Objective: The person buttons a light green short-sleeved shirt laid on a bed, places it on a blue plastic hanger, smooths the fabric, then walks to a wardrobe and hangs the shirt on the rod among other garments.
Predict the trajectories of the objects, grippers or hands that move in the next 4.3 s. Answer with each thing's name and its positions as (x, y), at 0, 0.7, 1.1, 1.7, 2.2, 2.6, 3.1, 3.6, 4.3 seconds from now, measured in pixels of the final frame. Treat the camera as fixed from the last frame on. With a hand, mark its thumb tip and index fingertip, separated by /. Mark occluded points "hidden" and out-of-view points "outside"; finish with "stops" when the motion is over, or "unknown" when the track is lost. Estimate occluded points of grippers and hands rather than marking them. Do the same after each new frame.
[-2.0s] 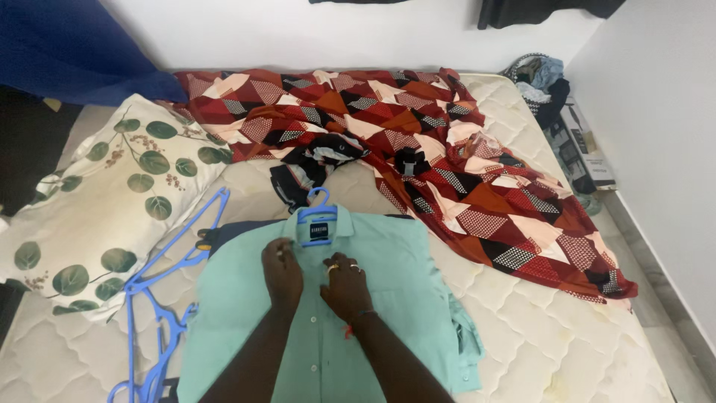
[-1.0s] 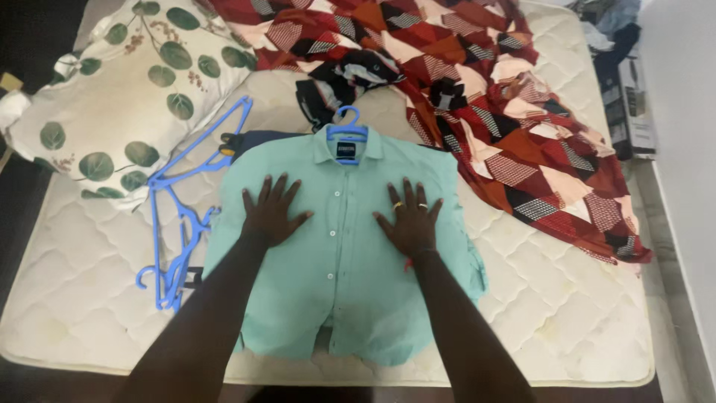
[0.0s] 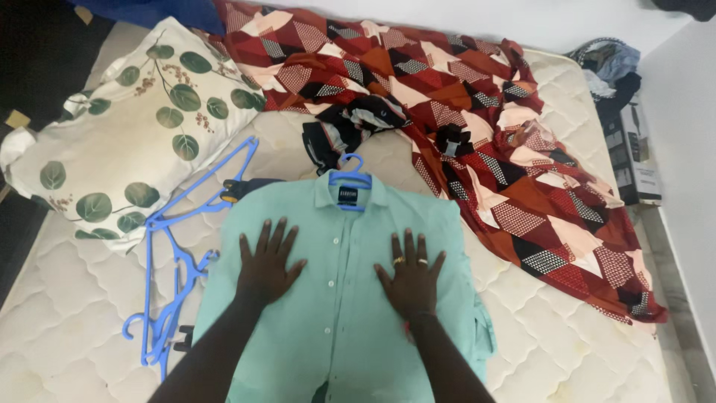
light green shirt on a blue hanger: (338, 291) (332, 324) (333, 309) (338, 303) (338, 289) (343, 270) (343, 273) (342, 281) (340, 283)
left hand: (303, 262)/(293, 227) (306, 287)/(303, 270) (306, 288)/(306, 260) (310, 278)/(304, 244) (313, 246)/(307, 214) (336, 232)/(330, 204) (341, 233)/(345, 216) (343, 231)/(342, 227) (345, 231)/(348, 228)
right hand: (378, 266)/(396, 234) (380, 290)/(378, 278) (390, 267)/(393, 260) (397, 268)/(411, 250) (396, 239)/(408, 221) (374, 229)/(386, 206) (356, 227)/(368, 214) (366, 226)/(370, 232) (354, 225)/(358, 228)

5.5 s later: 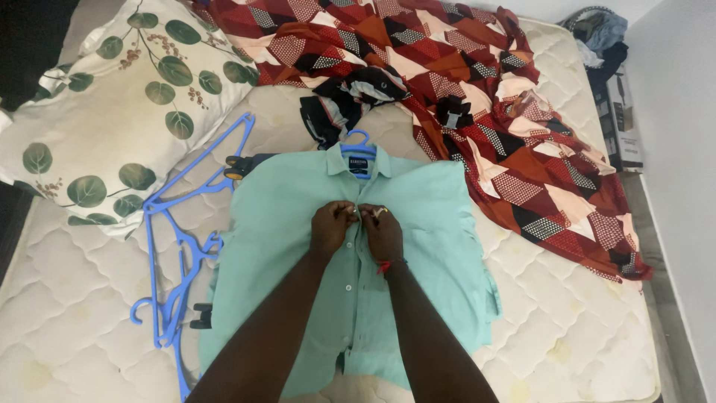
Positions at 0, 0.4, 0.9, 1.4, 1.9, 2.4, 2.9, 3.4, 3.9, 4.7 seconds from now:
light green shirt on a blue hanger: (352, 266) (355, 265) (356, 263) (356, 262) (357, 262) (357, 260) (358, 258) (359, 258) (358, 254) (351, 248)
left hand: (351, 207)/(355, 207) (351, 208)/(356, 207) (354, 208)/(356, 204) (359, 205)/(357, 203) (356, 210)/(350, 198) (357, 210)/(349, 198) (358, 212)/(355, 205) (320, 225)/(312, 211) (288, 222)/(278, 190) (312, 212)/(321, 180)
right hand: (364, 212)/(362, 207) (360, 212)/(364, 210) (365, 213)/(365, 208) (362, 214)/(366, 211) (362, 213)/(364, 211) (365, 211)/(366, 210) (369, 210)/(368, 212) (413, 233)/(410, 213) (411, 221)/(430, 198) (401, 201)/(406, 193)

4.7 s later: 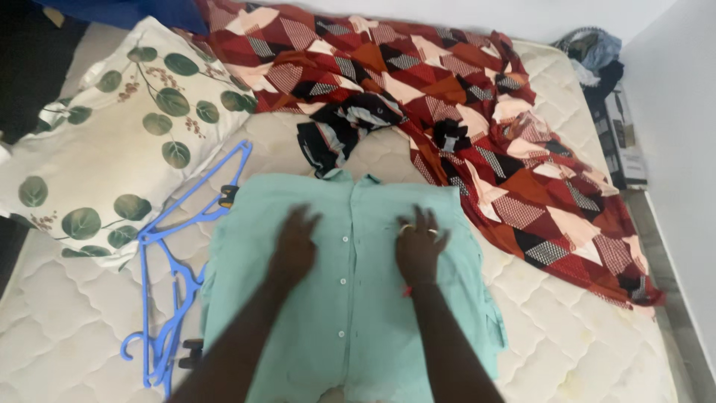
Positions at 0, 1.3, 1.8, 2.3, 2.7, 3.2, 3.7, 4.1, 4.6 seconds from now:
left hand: (309, 245)/(317, 213) (352, 247)/(351, 241) (353, 246)/(352, 244) (351, 246)/(355, 244) (350, 245)/(355, 243) (351, 244)/(354, 241) (355, 244)/(354, 245) (353, 246)/(354, 244) (354, 245)/(352, 239)
right hand: (399, 232)/(404, 223) (361, 247)/(367, 249) (359, 244)/(367, 246) (360, 242)/(364, 244) (359, 244)/(364, 245) (359, 249)/(362, 246) (358, 256)/(359, 249) (354, 256)/(359, 251) (359, 250)/(360, 245)

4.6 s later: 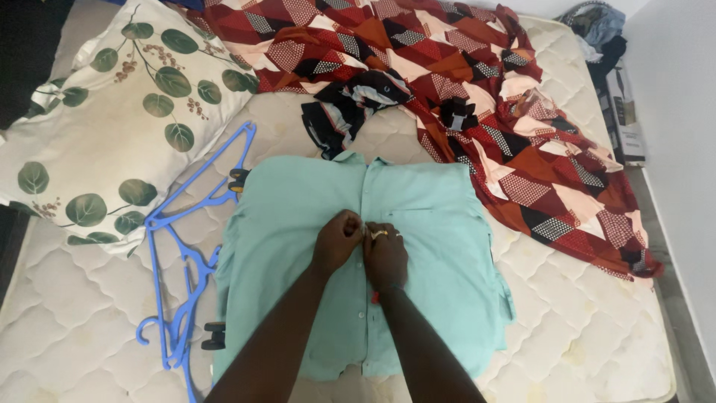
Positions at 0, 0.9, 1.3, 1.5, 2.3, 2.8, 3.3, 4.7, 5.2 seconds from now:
light green shirt on a blue hanger: (364, 268) (357, 268) (359, 256) (357, 252) (360, 250) (362, 263) (365, 269) (362, 264) (361, 263)
left hand: (361, 231)/(358, 225) (310, 247)/(293, 213) (311, 220)/(296, 189) (312, 211)/(297, 181) (310, 193)/(296, 166) (357, 238)/(353, 216) (353, 227)/(350, 218) (361, 225)/(357, 220) (361, 225)/(357, 219)
right hand: (368, 235)/(368, 231) (398, 237)/(420, 210) (398, 213)/(418, 189) (398, 206)/(418, 183) (401, 191)/(417, 171) (364, 219)/(369, 210) (369, 223)/(370, 223) stops

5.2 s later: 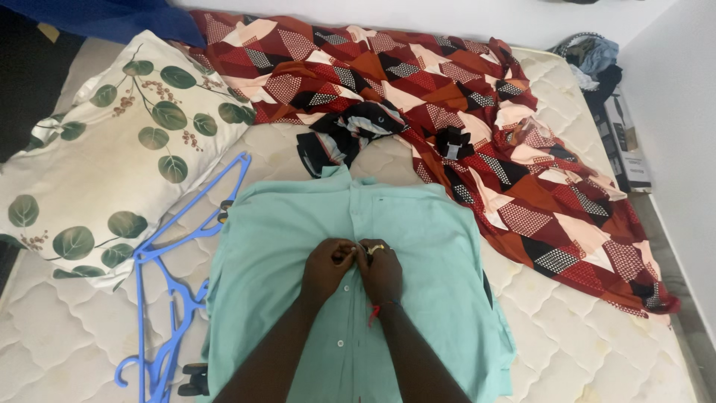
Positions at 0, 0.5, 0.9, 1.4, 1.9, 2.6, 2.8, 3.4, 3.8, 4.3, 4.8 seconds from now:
left hand: (354, 252)/(350, 245) (352, 252)/(350, 245) (352, 254)/(349, 249) (350, 255)/(349, 247) (351, 253)/(350, 247) (349, 253)/(348, 246) (348, 246)/(351, 245) (348, 248)/(347, 248) (348, 249)/(346, 239) (348, 247)/(348, 239) (319, 310)/(321, 289)
right hand: (358, 249)/(361, 245) (360, 251)/(359, 246) (362, 252)/(358, 247) (358, 248)/(361, 247) (356, 249)/(360, 246) (361, 253)/(357, 245) (356, 253)/(360, 247) (352, 252)/(355, 249) (353, 250)/(355, 246) (360, 248)/(353, 240) (408, 276)/(398, 264)

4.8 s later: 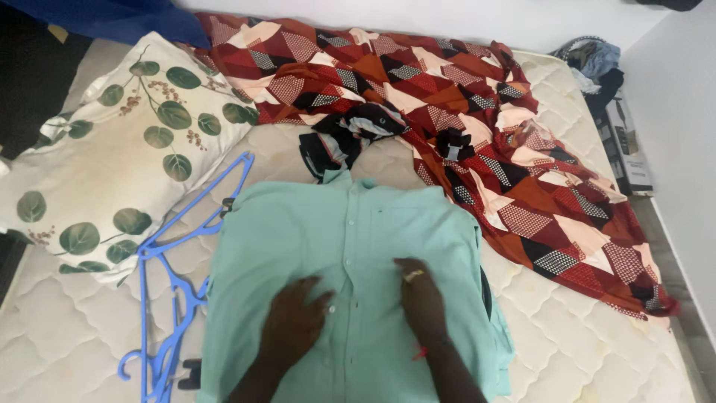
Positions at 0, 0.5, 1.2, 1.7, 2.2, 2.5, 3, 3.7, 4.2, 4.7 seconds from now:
light green shirt on a blue hanger: (349, 291) (350, 301) (355, 296) (355, 284) (356, 280) (356, 280) (356, 284) (361, 303) (356, 303) (355, 308)
left hand: (320, 306)/(322, 286) (268, 332)/(251, 293) (297, 271)/(279, 237) (300, 249)/(283, 217) (302, 241)/(285, 211) (301, 241)/(285, 211) (299, 241)/(284, 211) (344, 274)/(344, 262) (344, 275)/(342, 271) (356, 287)/(354, 280)
right hand: (407, 274)/(398, 263) (425, 282)/(435, 260) (403, 274)/(415, 246) (403, 252)/(413, 227) (403, 246)/(413, 224) (403, 246)/(413, 223) (408, 247)/(416, 225) (354, 282)/(373, 269) (373, 275)/(375, 271) (366, 271)/(372, 276)

